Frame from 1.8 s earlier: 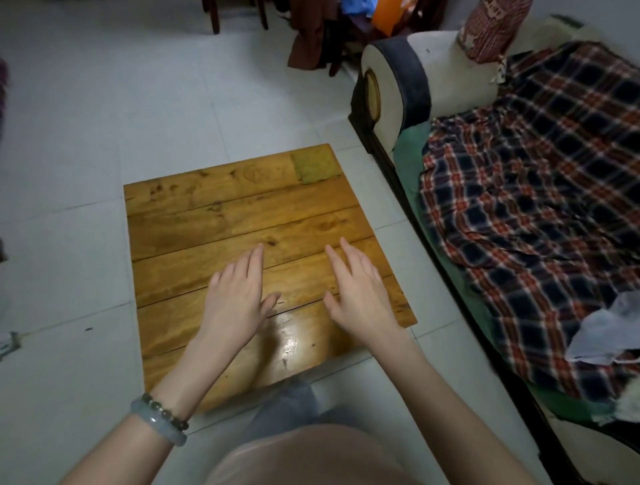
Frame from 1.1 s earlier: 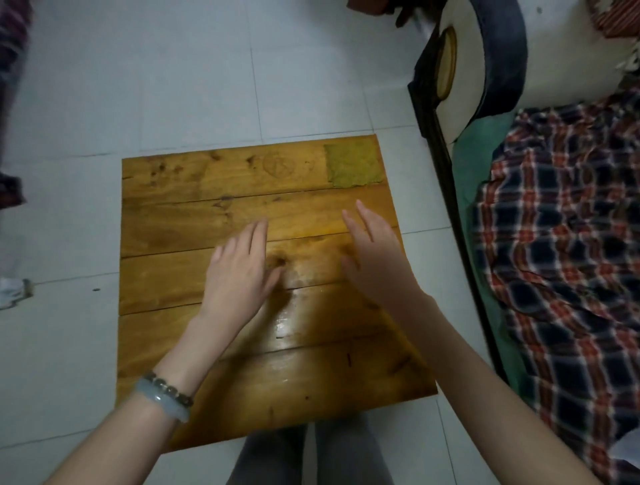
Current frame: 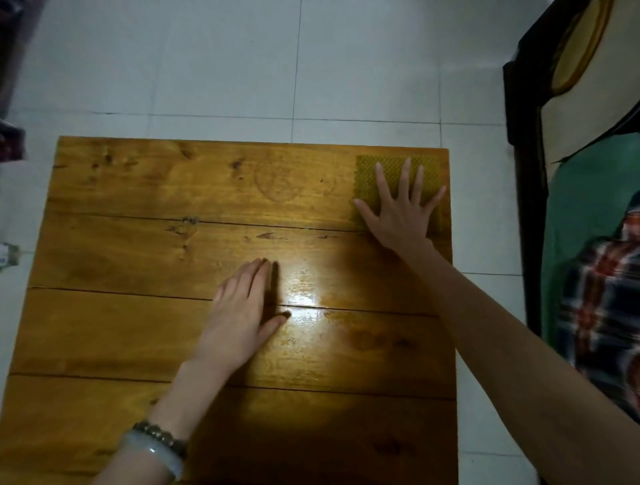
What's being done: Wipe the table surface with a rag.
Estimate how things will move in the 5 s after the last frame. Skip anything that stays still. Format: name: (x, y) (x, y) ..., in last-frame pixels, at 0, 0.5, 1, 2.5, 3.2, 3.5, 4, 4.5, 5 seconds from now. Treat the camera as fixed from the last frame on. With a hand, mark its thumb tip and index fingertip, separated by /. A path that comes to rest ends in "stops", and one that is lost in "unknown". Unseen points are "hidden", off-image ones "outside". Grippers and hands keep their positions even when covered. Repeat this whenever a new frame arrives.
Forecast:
yellow-green mesh rag: (398, 194) (388, 219) (390, 317) (305, 464) (291, 462) (366, 381) (252, 378) (321, 318) (369, 415)
left hand: (285, 319)/(266, 263) (276, 349)/(258, 292) (265, 463)/(230, 381) outside/(192, 442) outside/(197, 438) outside/(194, 438) outside/(186, 437) outside/(187, 436) outside/(181, 444)
right hand: (359, 201)/(380, 167) (364, 229)/(369, 198) (370, 335)/(368, 297) outside/(270, 462) outside/(257, 456) (329, 395)/(338, 354) (230, 418)/(220, 377) (280, 328)/(293, 288) (340, 432)/(343, 390)

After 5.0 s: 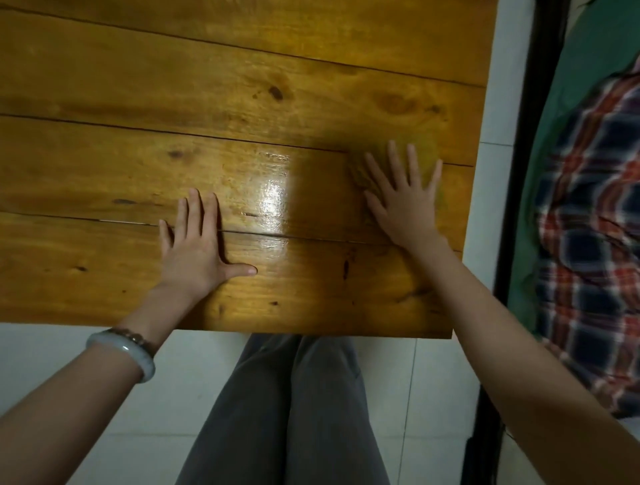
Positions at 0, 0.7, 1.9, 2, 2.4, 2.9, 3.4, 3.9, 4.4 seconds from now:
yellow-green mesh rag: (395, 176) (376, 186) (243, 91) (241, 169) (366, 145) (307, 240) (295, 153) (352, 209) (351, 210)
left hand: (259, 272)/(209, 191) (241, 286)/(208, 191) (238, 286)/(194, 189) (239, 287)/(186, 192) (241, 284)/(187, 193) (241, 283)/(189, 193) (241, 284)/(188, 193) (254, 234)/(208, 183) (331, 192)/(303, 191)
right hand: (365, 191)/(370, 156) (348, 204)/(349, 169) (221, 131)/(210, 93) (232, 211)/(211, 179) (338, 166)/(330, 134) (284, 266)/(271, 232) (257, 159)/(267, 125) (314, 214)/(328, 184) (391, 195)/(401, 184)

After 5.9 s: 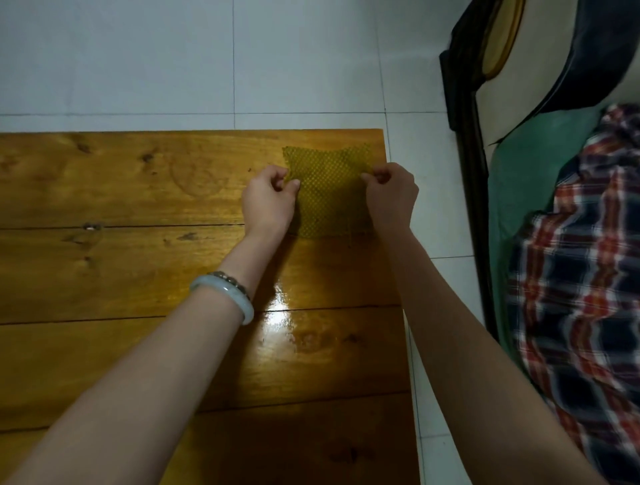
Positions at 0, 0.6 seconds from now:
left hand: (294, 176)/(287, 171) (266, 218)/(269, 212)
right hand: (364, 172)/(370, 168) (372, 197)/(372, 198)

